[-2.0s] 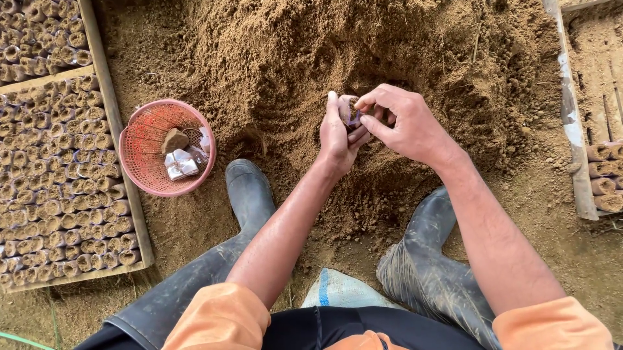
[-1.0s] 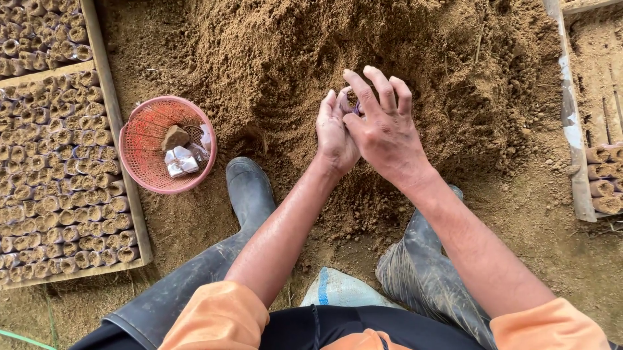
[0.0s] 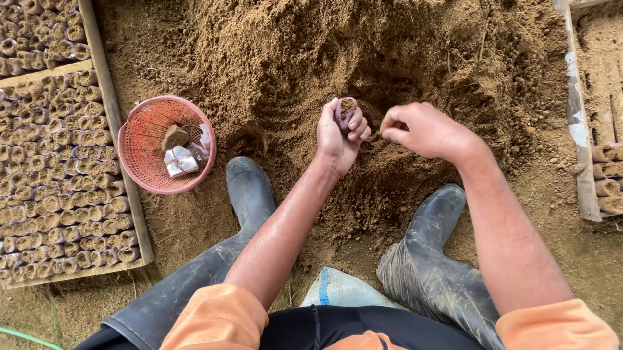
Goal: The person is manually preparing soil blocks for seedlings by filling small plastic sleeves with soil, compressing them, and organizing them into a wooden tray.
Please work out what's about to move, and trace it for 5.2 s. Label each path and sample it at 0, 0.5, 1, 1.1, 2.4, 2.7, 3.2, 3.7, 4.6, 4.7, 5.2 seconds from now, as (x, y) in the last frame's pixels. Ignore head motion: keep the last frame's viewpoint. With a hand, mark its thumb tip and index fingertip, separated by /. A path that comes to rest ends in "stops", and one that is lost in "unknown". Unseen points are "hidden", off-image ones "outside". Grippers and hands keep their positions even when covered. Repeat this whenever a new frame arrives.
small purple plastic sleeve with soil: (345, 113) (348, 117) (350, 119) (349, 121) (349, 127) (349, 128) (353, 128) (352, 129) (340, 123) stops
left hand: (333, 99)/(349, 102) (339, 103)/(353, 113) (344, 106)/(350, 121) (344, 106)/(350, 122) (341, 99)/(357, 112) (341, 99)/(356, 117) (352, 102)/(360, 120) (344, 101)/(360, 117) (324, 100)/(349, 111) (324, 101)/(349, 110) (319, 103)/(343, 109)
right hand: (391, 128)/(389, 136) (407, 82)/(415, 52) (375, 107)/(355, 106) (374, 110)/(352, 112) (362, 120)/(351, 119) (355, 111)/(355, 110) (360, 111)/(361, 117) (362, 102)/(359, 109) (357, 144)/(361, 133) (362, 142)/(362, 137) (388, 107)/(376, 106)

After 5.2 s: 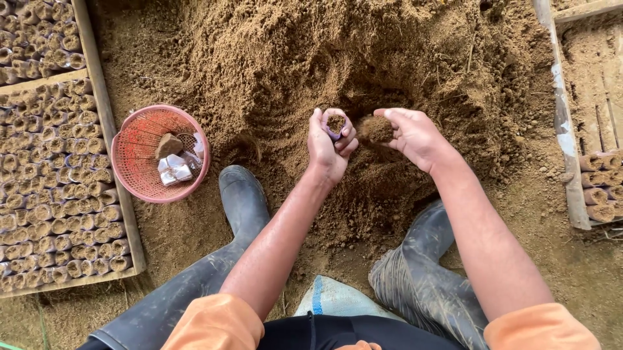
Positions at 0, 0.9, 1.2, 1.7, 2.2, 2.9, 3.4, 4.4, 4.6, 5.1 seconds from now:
small purple plastic sleeve with soil: (336, 126) (347, 134) (350, 133) (351, 138) (346, 134) stops
left hand: (317, 108)/(340, 114) (328, 107)/(349, 116) (335, 105)/(352, 123) (349, 105)/(357, 132) (344, 109)/(356, 126) (340, 116)/(350, 127) (343, 114)/(350, 126) (336, 112)/(352, 119) (338, 114)/(351, 120) (343, 117)/(350, 127)
right hand: (384, 113)/(373, 111) (371, 107)/(352, 99) (370, 122)/(352, 112) (361, 132)/(356, 125) (373, 120)/(365, 115) (374, 119)/(368, 113) (368, 109)/(349, 101) (348, 150)/(332, 126) (348, 147)/(335, 123) (345, 145)/(337, 120)

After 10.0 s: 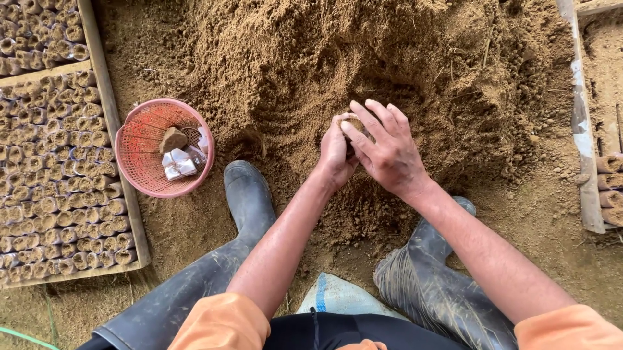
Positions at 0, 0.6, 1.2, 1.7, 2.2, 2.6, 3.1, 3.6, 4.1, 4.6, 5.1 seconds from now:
small purple plastic sleeve with soil: (350, 130) (349, 131) (351, 128) (349, 131) (350, 129) (350, 129) (352, 128) (354, 125) (350, 111) (329, 108) (348, 112)
left hand: (346, 111)/(356, 120) (345, 113)/(355, 119) (347, 111)/(359, 119) (346, 113)/(357, 119) (342, 111)/(358, 118) (340, 112)/(355, 118) (343, 111)/(355, 118) (346, 106)/(355, 115) (336, 88)/(357, 101) (314, 90)/(339, 105) (337, 95)/(357, 107)
right hand: (353, 138)/(343, 120) (352, 138)/(342, 117) (352, 137)/(342, 115) (351, 137)/(343, 117) (351, 137)/(343, 116) (351, 139)/(343, 116) (353, 137)/(342, 116) (354, 134)/(347, 117) (372, 132)/(367, 97) (386, 109)/(376, 101) (385, 98)/(374, 69)

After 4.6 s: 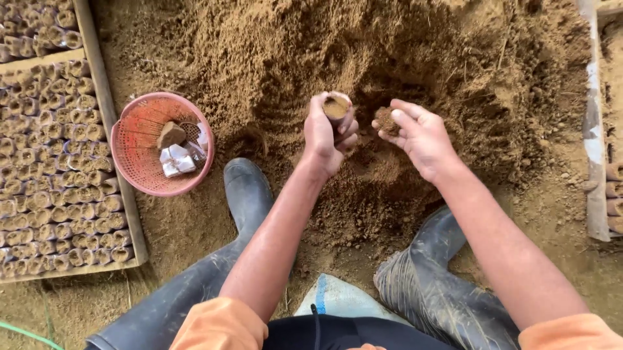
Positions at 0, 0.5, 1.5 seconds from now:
small purple plastic sleeve with soil: (336, 110) (356, 114) (362, 117)
left hand: (321, 90)/(347, 106) (345, 96)/(365, 109) (356, 91)/(370, 107)
right hand: (396, 111)/(385, 103) (399, 103)/(388, 72) (386, 122)/(357, 101)

